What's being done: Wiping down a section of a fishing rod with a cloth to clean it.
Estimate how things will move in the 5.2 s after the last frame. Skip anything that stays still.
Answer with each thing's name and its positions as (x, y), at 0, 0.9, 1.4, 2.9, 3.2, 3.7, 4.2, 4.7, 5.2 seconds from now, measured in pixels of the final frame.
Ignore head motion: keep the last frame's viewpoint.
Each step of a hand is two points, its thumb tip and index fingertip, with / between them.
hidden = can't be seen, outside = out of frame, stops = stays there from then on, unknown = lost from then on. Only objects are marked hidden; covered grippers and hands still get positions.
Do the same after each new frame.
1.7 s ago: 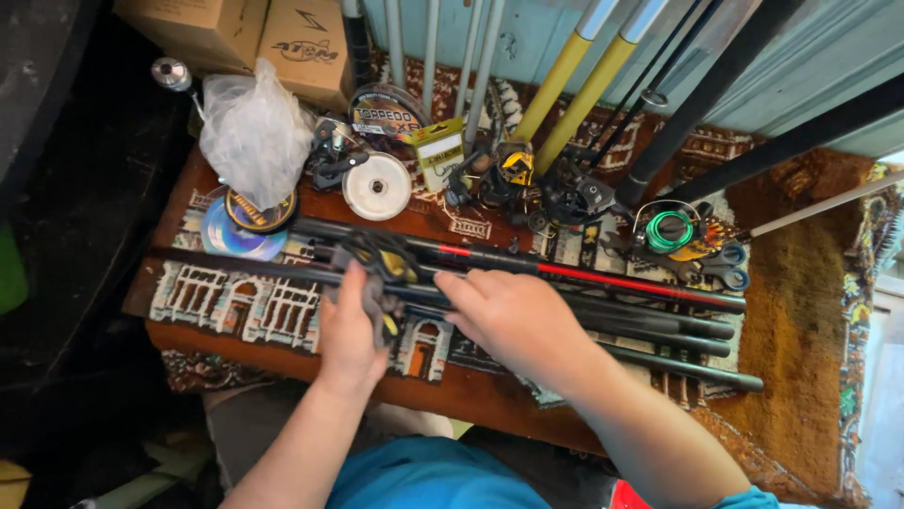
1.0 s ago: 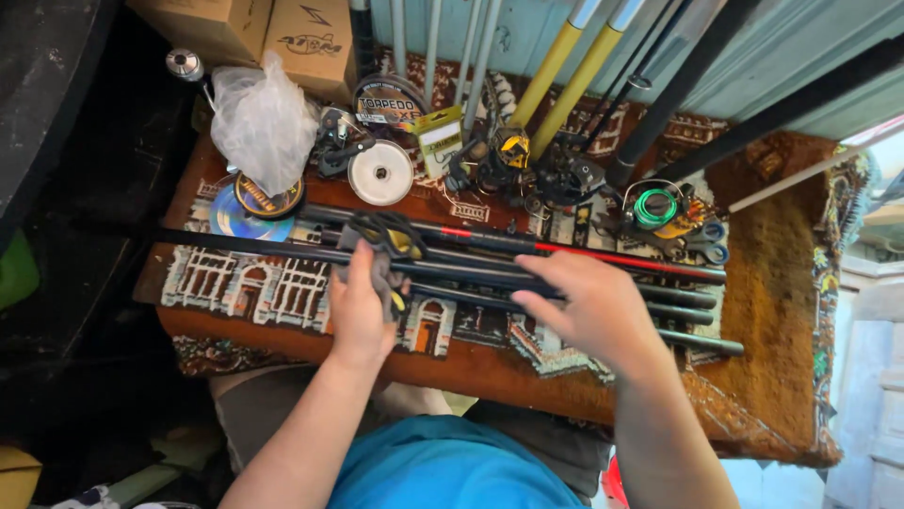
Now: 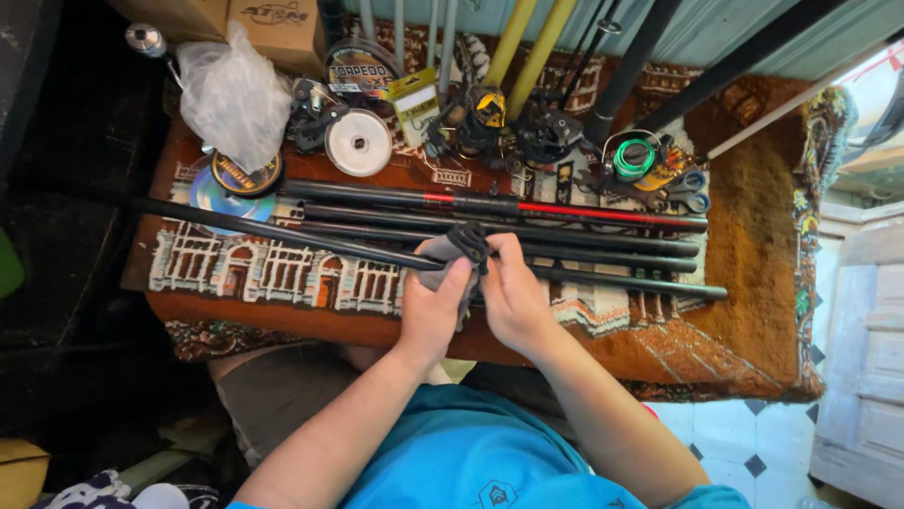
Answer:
gray and yellow cloth: (458, 257) (436, 246) (408, 240) (409, 243) (379, 223) (376, 165) (414, 170) stops
thinner black fishing rod section: (275, 232) (338, 249) (415, 246) (618, 264) (629, 269) (627, 276) (626, 282) (658, 310) (661, 351)
left hand: (468, 259)/(459, 249) (440, 235)/(432, 228) (386, 221)/(399, 236) (399, 231)/(402, 229) (358, 214)/(356, 200) (366, 204)/(317, 155) (450, 263)/(452, 244) (457, 279)/(473, 279) (433, 262)/(467, 250)
right hand: (480, 259)/(474, 250) (495, 271)/(508, 244) (528, 259)/(542, 242) (555, 261)/(560, 245) (562, 260)/(573, 243) (573, 271)/(593, 264) (539, 282)/(560, 273) (488, 310)/(492, 290) (486, 327)/(448, 297)

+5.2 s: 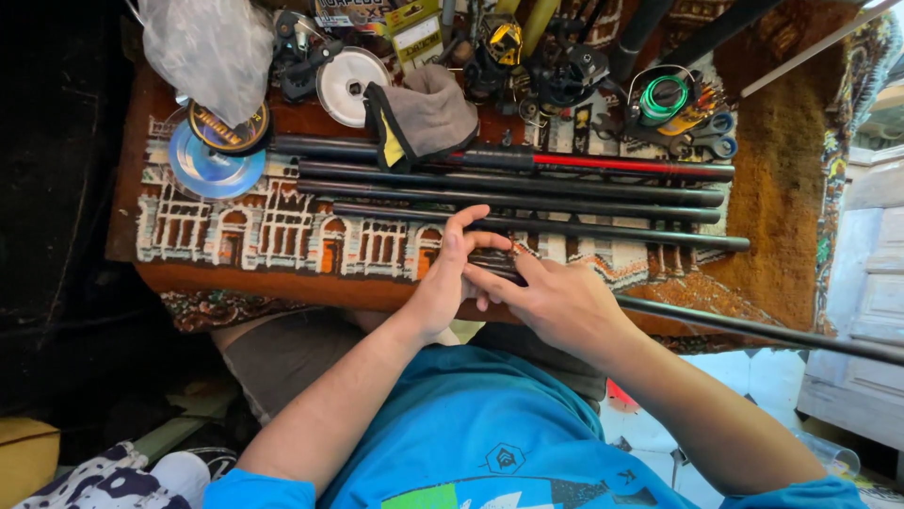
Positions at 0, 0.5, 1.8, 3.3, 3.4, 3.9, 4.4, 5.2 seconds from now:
gray and yellow cloth: (421, 119) (421, 119) (421, 119) (421, 119) (421, 119) (421, 119) (421, 119) (524, 234)
thinner black fishing rod section: (699, 318) (690, 296) (689, 292) (696, 294) (704, 294) (678, 275) (657, 255) (651, 252)
black fishing rod section: (541, 226) (541, 226) (396, 221) (281, 219) (283, 218) (284, 219) (276, 223) (269, 217)
left hand: (449, 225)/(482, 209) (471, 235)/(481, 214) (469, 232)/(481, 215) (482, 246)/(483, 227) (484, 249)/(486, 231) (508, 253)/(502, 232) (496, 252)/(494, 230) (493, 244)/(482, 237)
right hand: (507, 294)/(467, 262) (540, 261)/(499, 240) (533, 259)/(495, 241) (526, 258)/(502, 231) (522, 262)/(511, 231) (509, 260)/(514, 237) (485, 161)/(470, 130) (545, 238)/(542, 185)

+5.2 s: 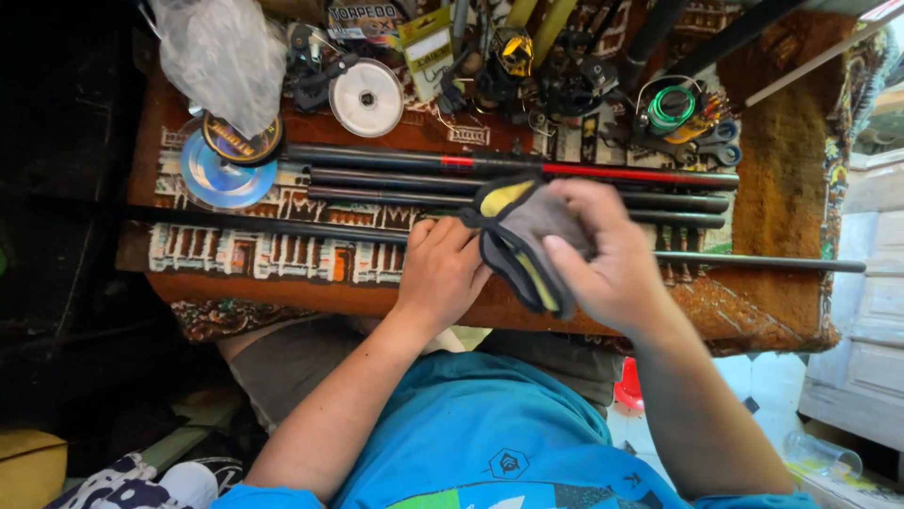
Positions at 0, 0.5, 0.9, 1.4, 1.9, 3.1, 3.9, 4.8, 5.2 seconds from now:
gray and yellow cloth: (530, 240) (510, 251) (569, 253) (547, 260) (542, 261) (583, 261) (636, 272) (573, 269) (613, 265)
thinner black fishing rod section: (657, 259) (692, 267) (673, 260) (642, 271) (587, 268) (540, 254) (557, 247) hidden hidden
black fishing rod section: (280, 226) (278, 225) (268, 234) (288, 225) (294, 225) (293, 222) (321, 226) (360, 233) (392, 230)
left hand: (499, 251)/(488, 244) (501, 254)/(493, 247) (486, 256)/(481, 236) (512, 255)/(506, 238) (524, 263)/(517, 239) (518, 256)/(509, 235) (538, 252)/(534, 228) (559, 266)/(574, 247) (490, 267)/(479, 270)
right hand: (552, 246)/(549, 193) (499, 280)/(504, 217) (556, 268)/(571, 225) (537, 279)/(546, 238) (539, 283)/(543, 234) (576, 276)/(585, 232) (616, 276)/(634, 240) (566, 282)/(566, 241) (599, 268)/(607, 236)

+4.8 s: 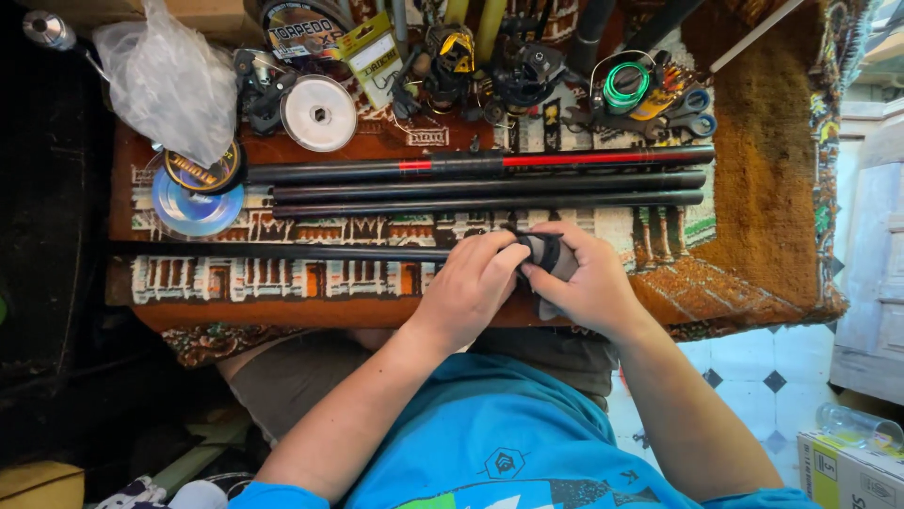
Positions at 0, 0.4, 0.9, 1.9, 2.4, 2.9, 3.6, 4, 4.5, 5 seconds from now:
gray and yellow cloth: (548, 262) (588, 253) (601, 239) (555, 237) (613, 231) (576, 249) (614, 225) (553, 260) (639, 223) (574, 244)
black fishing rod section: (318, 252) (356, 244) (373, 239) (384, 248) (452, 247) (470, 265) (508, 248) (525, 265) (562, 230) (625, 238)
left hand: (518, 262)/(528, 242) (458, 269)/(449, 274) (433, 232)/(443, 223) (495, 241)/(498, 230) (394, 222)/(418, 229) (473, 248)/(476, 259) (418, 249)/(432, 241) (482, 283)/(484, 270) (352, 229)/(387, 211) (398, 247)/(431, 229)
right hand: (534, 277)/(531, 235) (567, 259)/(571, 226) (638, 226)/(611, 206) (556, 227)/(554, 218) (636, 212)/(623, 205) (622, 222)/(586, 214) (646, 204)/(621, 200) (575, 232)/(558, 227) (674, 199)/(649, 199) (591, 224)/(586, 216)

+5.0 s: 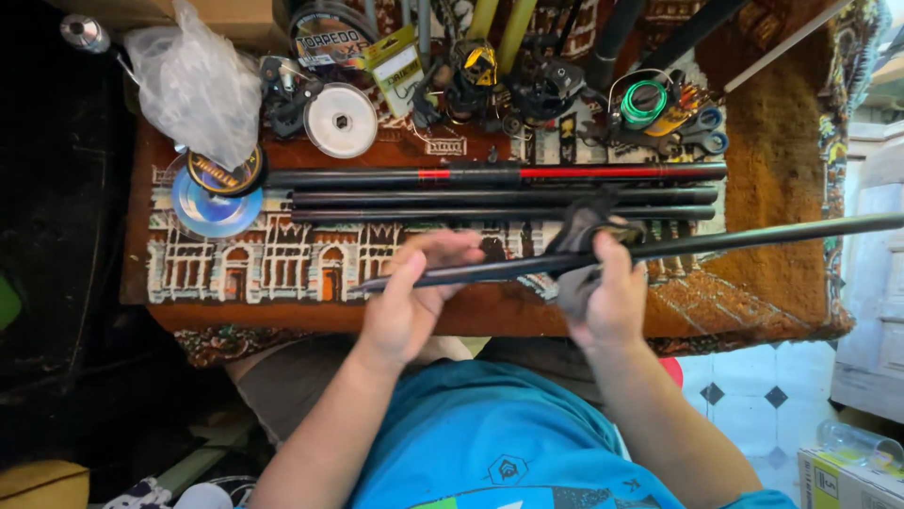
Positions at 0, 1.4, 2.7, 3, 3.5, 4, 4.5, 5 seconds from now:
gray and yellow cloth: (588, 254) (490, 272) (479, 254) (483, 238) (475, 242) stops
black fishing rod section: (643, 250) (680, 279) (683, 263) (690, 259) (687, 271) (683, 276) (661, 258) (662, 280)
left hand: (418, 253)/(450, 235) (473, 274)/(489, 248) (502, 290)/(479, 248) (496, 297)/(454, 209) (429, 244)/(447, 224) (432, 238)/(452, 218) (379, 229)/(393, 209) (392, 228)/(411, 215)
right hand: (607, 235)/(602, 228) (512, 278)/(536, 208) (572, 263)/(566, 258) (593, 253)/(583, 250) (579, 255)/(575, 258) (542, 247)/(539, 255) (588, 236)/(579, 245) (537, 248)/(524, 253)

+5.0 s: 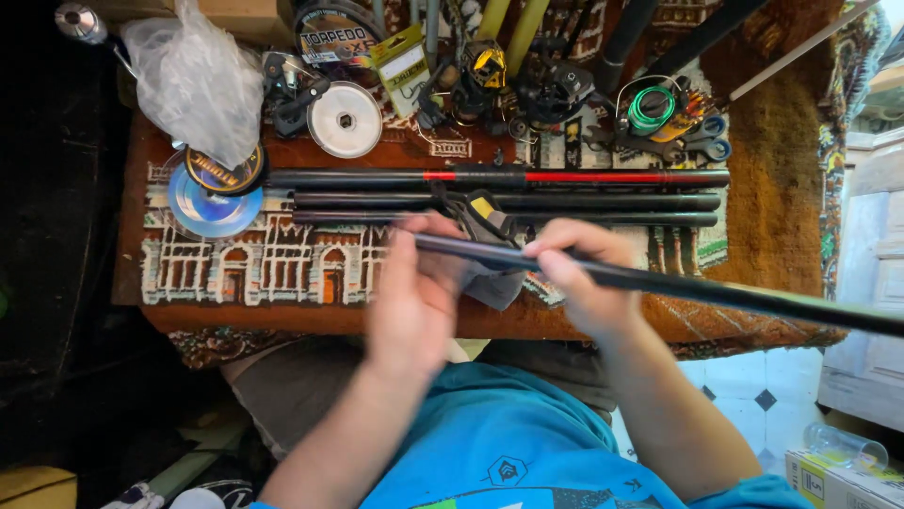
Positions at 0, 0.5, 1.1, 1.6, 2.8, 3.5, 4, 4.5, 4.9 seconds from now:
gray and yellow cloth: (484, 246) (484, 246) (484, 246) (484, 246) (484, 246) (484, 246) (484, 246) (471, 245) (431, 238)
black fishing rod section: (671, 286) (677, 283) (676, 291) (675, 308) (652, 254) (661, 258) (669, 261) (708, 257) (708, 257)
left hand: (398, 229)/(417, 216) (398, 222)/(417, 209) (405, 234)/(423, 219) (409, 236)/(429, 222) (426, 243)/(432, 233) (442, 248)/(453, 229) (439, 251)/(451, 232) (489, 287)/(428, 208) (381, 225)/(397, 204)
right hand: (545, 252)/(532, 257) (561, 248)/(546, 247) (541, 254)/(527, 252) (536, 260)/(525, 258) (581, 229)/(513, 287) (452, 257)/(447, 233) (471, 261)/(469, 253) (517, 256)/(509, 251) (515, 254)/(504, 253)

